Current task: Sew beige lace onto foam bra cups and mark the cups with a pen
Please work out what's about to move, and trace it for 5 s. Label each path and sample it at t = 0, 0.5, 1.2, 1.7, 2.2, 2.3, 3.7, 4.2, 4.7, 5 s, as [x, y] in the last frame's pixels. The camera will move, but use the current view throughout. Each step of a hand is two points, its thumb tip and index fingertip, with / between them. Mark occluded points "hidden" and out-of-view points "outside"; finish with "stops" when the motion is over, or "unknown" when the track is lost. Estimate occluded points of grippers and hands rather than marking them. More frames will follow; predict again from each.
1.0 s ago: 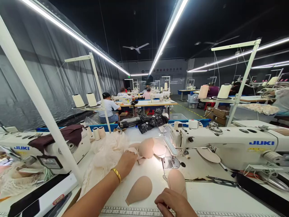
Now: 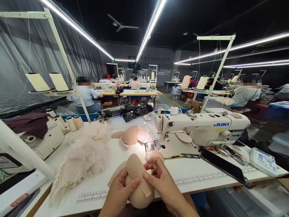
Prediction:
small stack of beige foam bra cups: [156, 157] [156, 157] [156, 157] [156, 157] [156, 157] [156, 157] [153, 165] [154, 160] stops
stack of beige foam bra cups: [139, 183] [137, 189] [132, 186] [132, 197] [107, 194] [114, 195] [122, 171] stops
left hand: [140, 176]/[139, 164] [132, 172]/[134, 166] [126, 168]/[128, 172] [128, 186]/[127, 190] [100, 175]/[101, 177] [106, 174]/[110, 175] [107, 164]/[106, 160] [127, 138]/[130, 130] [127, 130]/[128, 129] [128, 138]/[131, 131]
right hand: [144, 173]/[146, 165] [159, 159]/[160, 152] [161, 164]/[161, 163] [144, 159]/[142, 162] [127, 186]/[126, 180] [125, 188]/[124, 182] [167, 172]/[164, 167] [165, 169]/[161, 166] [134, 145]/[132, 138] [129, 140]/[133, 133]

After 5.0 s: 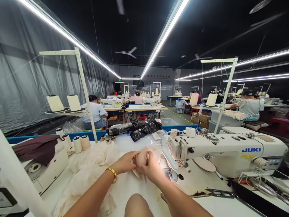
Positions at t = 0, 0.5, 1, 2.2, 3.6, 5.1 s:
thick stack of beige foam bra cups: [142, 160] [139, 163] [149, 195] [163, 215] [137, 210] [138, 209]
left hand: [140, 163]/[142, 154] [137, 162]/[139, 168] [149, 215]/[150, 184] outside/[155, 204] [128, 205]/[125, 193] [140, 166]/[138, 168]
right hand: [141, 165]/[144, 155] [139, 162]/[139, 160] [170, 182]/[163, 174] outside [199, 206]/[199, 203] outside

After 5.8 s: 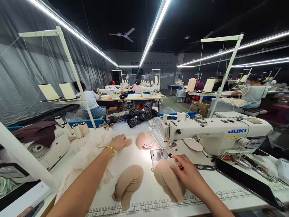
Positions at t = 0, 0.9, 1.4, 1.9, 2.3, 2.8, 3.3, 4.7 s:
small stack of beige foam bra cups: [167, 178] [171, 183] stops
stack of pale beige foam bra cups: [145, 140] [146, 140] [144, 136] [136, 158] [145, 170] [133, 174] [131, 179] [112, 167]
left hand: [131, 138]/[129, 138] [141, 147]/[138, 138] [145, 139]/[143, 138] [133, 158]/[141, 151] [148, 181]/[150, 162] [135, 171]/[139, 166] [133, 177]/[138, 172] [106, 165]/[107, 163]
right hand: [172, 163]/[170, 156] [178, 163]/[175, 163] [177, 162]/[173, 164] [158, 171]/[155, 158] [155, 169]/[156, 161] [144, 177]/[148, 168] [149, 171]/[150, 175] [136, 148]/[140, 144]

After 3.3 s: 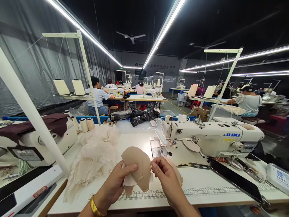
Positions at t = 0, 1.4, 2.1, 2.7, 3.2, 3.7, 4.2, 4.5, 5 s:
stack of pale beige foam bra cups: [136, 167] [118, 157] [145, 170] [134, 166] [131, 166] stops
oval beige foam pad: hidden [132, 141] [132, 141] [132, 141] [132, 141] [132, 141] [132, 141] [130, 141] [130, 154]
left hand: [139, 164]/[142, 162] [115, 154]/[115, 152] [134, 172]/[138, 159] [125, 163]/[121, 166] [137, 152]/[135, 145] [129, 142]/[133, 138] [128, 149]/[131, 143] [133, 144]/[131, 145] [121, 153]/[130, 152]
right hand: [153, 161]/[152, 166] [140, 143]/[143, 141] [156, 171]/[153, 164] [174, 165]/[170, 163] [181, 171]/[178, 166] [153, 158]/[148, 156] [143, 149]/[144, 147] [140, 148]/[138, 145] [141, 151]/[141, 149]

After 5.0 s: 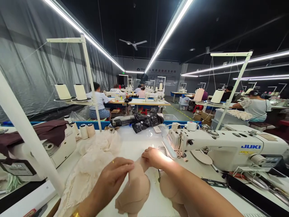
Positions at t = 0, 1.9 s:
rounded beige foam bra cup: [144, 163] [144, 157]
left hand: [124, 168]/[134, 166] [136, 154]/[138, 147]
right hand: [145, 162]/[145, 159] [154, 163]/[151, 160]

